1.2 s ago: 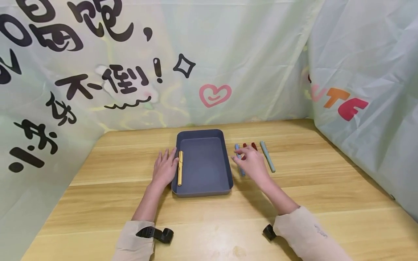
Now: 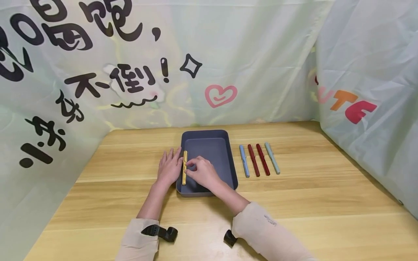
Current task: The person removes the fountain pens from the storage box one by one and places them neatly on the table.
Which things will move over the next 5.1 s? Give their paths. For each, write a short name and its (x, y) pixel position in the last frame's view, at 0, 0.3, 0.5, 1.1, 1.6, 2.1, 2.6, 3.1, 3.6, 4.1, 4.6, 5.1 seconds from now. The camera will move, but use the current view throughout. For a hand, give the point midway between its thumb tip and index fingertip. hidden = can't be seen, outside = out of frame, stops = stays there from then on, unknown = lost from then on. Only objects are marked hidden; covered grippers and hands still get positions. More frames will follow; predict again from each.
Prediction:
yellow fountain pen: (185, 167) (185, 168) (185, 168) (185, 167) (192, 165) (194, 165) (194, 164) (195, 162) (202, 158) (212, 156) (226, 154) (241, 152)
right hand: (188, 169) (187, 172) (185, 172) (186, 175) (194, 171) (197, 168) (198, 167) (201, 166) (208, 163) (218, 161) (233, 159) (248, 157)

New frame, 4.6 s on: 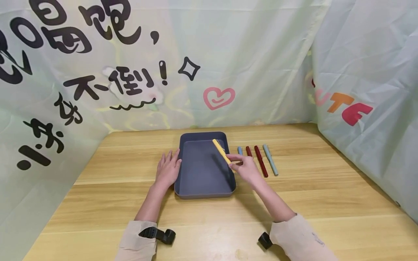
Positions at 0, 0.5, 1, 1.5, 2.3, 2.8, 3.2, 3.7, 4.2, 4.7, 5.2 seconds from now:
yellow fountain pen: (224, 155) (239, 154) (253, 153) (263, 152) (278, 152) (282, 155) stops
right hand: (231, 161) (246, 159) (260, 157) (272, 157) (286, 158) (290, 160) stops

